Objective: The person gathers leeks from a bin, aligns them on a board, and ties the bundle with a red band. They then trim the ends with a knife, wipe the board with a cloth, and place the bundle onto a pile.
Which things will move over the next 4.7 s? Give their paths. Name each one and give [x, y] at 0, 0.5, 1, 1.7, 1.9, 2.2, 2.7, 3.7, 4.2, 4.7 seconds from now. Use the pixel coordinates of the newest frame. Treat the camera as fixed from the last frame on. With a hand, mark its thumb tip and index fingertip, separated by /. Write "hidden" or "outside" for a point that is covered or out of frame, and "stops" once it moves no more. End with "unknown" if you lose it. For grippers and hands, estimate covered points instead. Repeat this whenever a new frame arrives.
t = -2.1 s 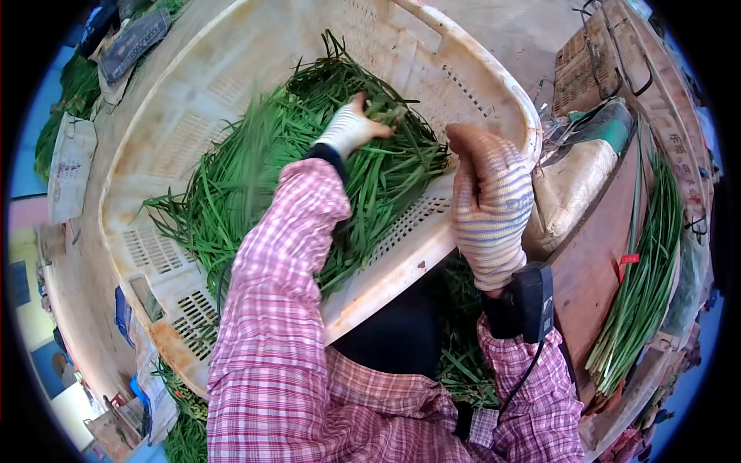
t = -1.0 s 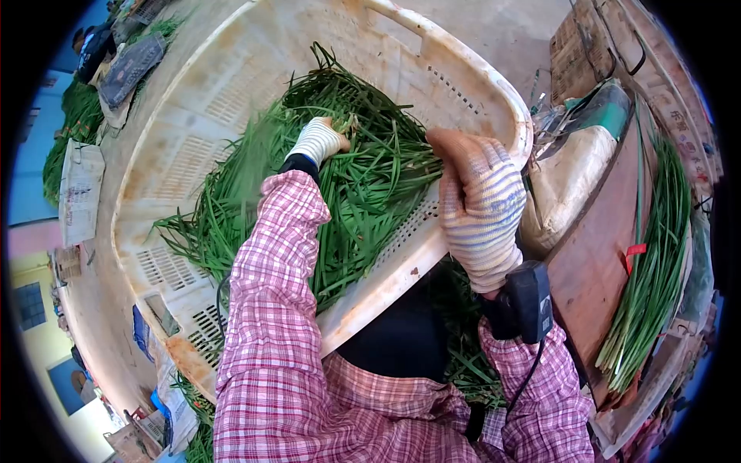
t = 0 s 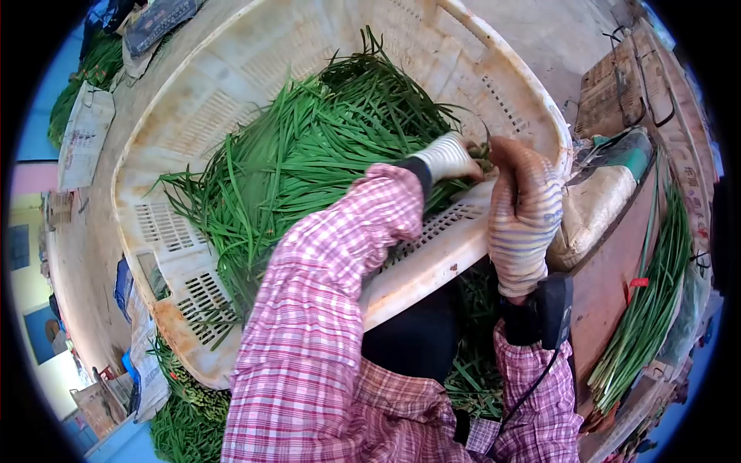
bunch of green leeks: [399, 162] [316, 111] [336, 116] [382, 130] [370, 203] [493, 430] outside outside outside outside
left hand: [479, 177]/[480, 155] [426, 120]/[415, 93] [454, 170]/[453, 165] [420, 94]/[413, 58] [455, 145]/[446, 52] [612, 427]/[696, 312] unknown
right hand: [504, 173]/[496, 143] [504, 171]/[497, 144] [484, 167]/[482, 148] [507, 167]/[513, 143] [482, 194]/[540, 131] [482, 457]/[691, 281] unknown

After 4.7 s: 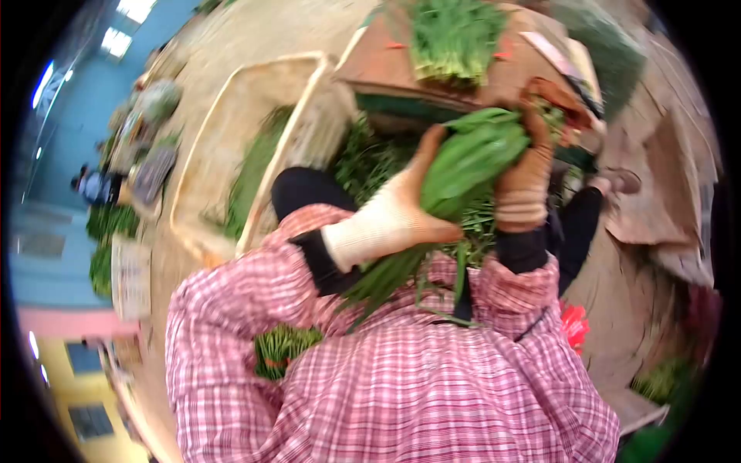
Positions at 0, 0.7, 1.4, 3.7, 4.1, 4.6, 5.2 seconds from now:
bunch of green leeks: [457, 179] [378, 197] [387, 172] [422, 170] [407, 192] [401, 190] [395, 191]
left hand: [460, 234]/[437, 127] [373, 234]/[386, 212] [378, 202]/[382, 195] [391, 221]/[399, 215] [393, 238]/[402, 202] [389, 240]/[399, 207] [388, 229]/[398, 210]
right hand: [533, 112]/[511, 106] [454, 171]/[460, 164] [499, 207]/[502, 204] [515, 156]/[514, 153] [477, 193]/[475, 192] [449, 176]/[458, 160] [501, 147]/[497, 152]

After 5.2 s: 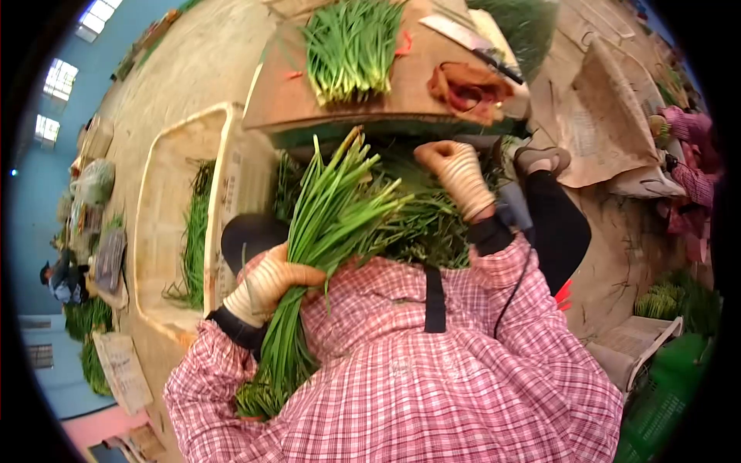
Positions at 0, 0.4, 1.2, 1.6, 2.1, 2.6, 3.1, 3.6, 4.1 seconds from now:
bunch of green leeks: [318, 237] [335, 238] [302, 240] [304, 234] [269, 221] [298, 216] [296, 220] [324, 232] [320, 225]
left hand: [323, 278]/[328, 254] [328, 283]/[334, 266] [307, 285]/[312, 254] [305, 280]/[314, 247] [254, 275]/[258, 238] [266, 243]/[281, 193] [258, 250]/[280, 199] [280, 251]/[310, 211] [273, 237]/[304, 201]
right hand: [416, 152]/[414, 157] [370, 191]/[377, 192] [424, 158]/[435, 156] [414, 170]/[416, 167] [480, 161]/[480, 163] [391, 147]/[385, 145] [433, 176]/[438, 168] [383, 148]/[384, 142] [426, 149]/[434, 145]

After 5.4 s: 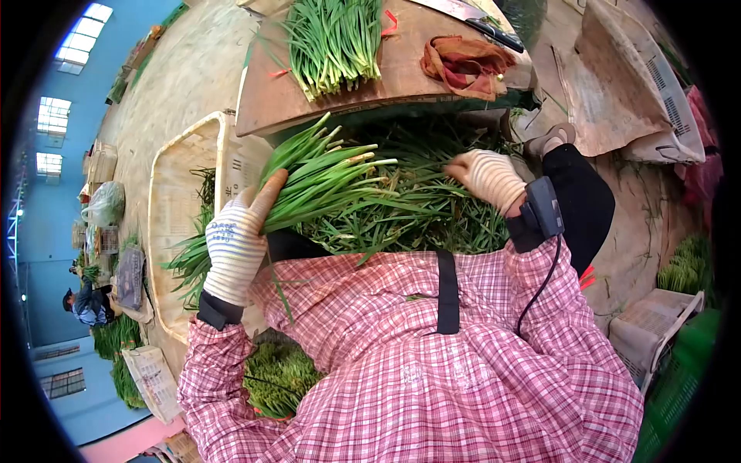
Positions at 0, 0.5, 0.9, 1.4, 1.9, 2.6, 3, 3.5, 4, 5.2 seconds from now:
bunch of green leeks: [303, 191] [320, 189] [282, 188] [289, 240] [255, 248] [240, 293] [244, 292] [153, 278] [147, 260] [342, 259]
orange-red cloth: [465, 66] [465, 66] [465, 66] [465, 66] [465, 66] [465, 66] [465, 66] [465, 66] [465, 66] [454, 121]
left hand: [248, 225]/[282, 173] [263, 211]/[302, 168] [280, 238]/[283, 198] [299, 295]/[304, 263] [262, 286]/[265, 262] [265, 307]/[244, 296] [273, 306]/[249, 294] [190, 291]/[167, 287] [175, 291]/[162, 273] [327, 303]/[337, 264]
right hand: [449, 173]/[449, 171] [390, 177]/[395, 179] [419, 106]/[395, 103] [362, 150]/[357, 131] [403, 133]/[419, 136] [343, 234]/[337, 219] [358, 340]/[335, 334] [258, 171]/[248, 159] [437, 48]/[450, 24] [452, 109]/[432, 94]

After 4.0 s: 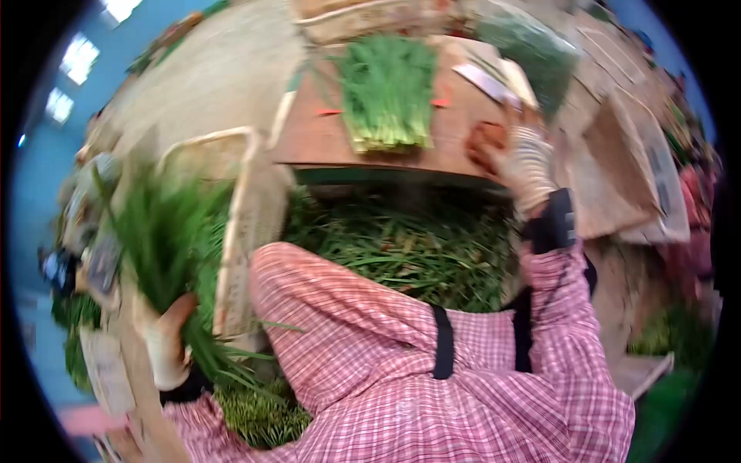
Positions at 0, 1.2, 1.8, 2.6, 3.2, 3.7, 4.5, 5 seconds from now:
bunch of green leeks: [164, 260] [375, 306] [358, 295] [349, 287] [379, 300] [388, 315] [340, 282] [334, 283]
orange-red cloth: [486, 145] [484, 202] [428, 253] [469, 237] [443, 239] [441, 275] [500, 142] [506, 145]
left hand: [189, 302]/[178, 279] [358, 343]/[368, 309] [357, 325]/[362, 299] [348, 322]/[358, 305] [368, 347]/[379, 316] [376, 347]/[389, 321] [331, 327]/[341, 299] [332, 322]/[341, 298]
right hand: [487, 137]/[502, 119] [494, 197]/[478, 179] [457, 241]/[441, 226] [478, 235]/[463, 210] [435, 250]/[421, 235] [427, 272]/[413, 253] [491, 165]/[487, 156] [471, 205]/[468, 203]

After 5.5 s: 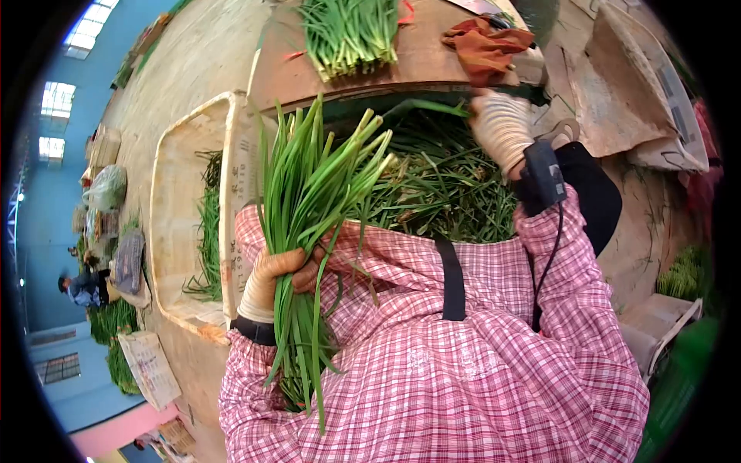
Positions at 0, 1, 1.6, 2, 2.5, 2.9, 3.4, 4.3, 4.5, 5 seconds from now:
bunch of green leeks: [299, 220] [281, 199] [343, 180] [405, 172] [441, 121] [452, 50] [279, 227] [204, 52] [200, 75] [247, 112]
left hand: [299, 253]/[314, 239] [272, 232]/[302, 232] [353, 220]/[333, 179] [386, 237]/[373, 164] [423, 190]/[412, 84] [284, 281]/[452, 199] [297, 240]/[329, 215] [267, 50]/[250, 40] [238, 66]/[248, 59] [229, 114]/[273, 90]
right hand: [474, 119]/[478, 109] [413, 168]/[426, 134] [450, 107]/[376, 93] [417, 94]/[399, 86] [486, 2]/outside [469, 4]/outside [401, 398]/[361, 387] [219, 61]/[221, 44] [221, 72]/[251, 29] [276, 126]/[294, 117]

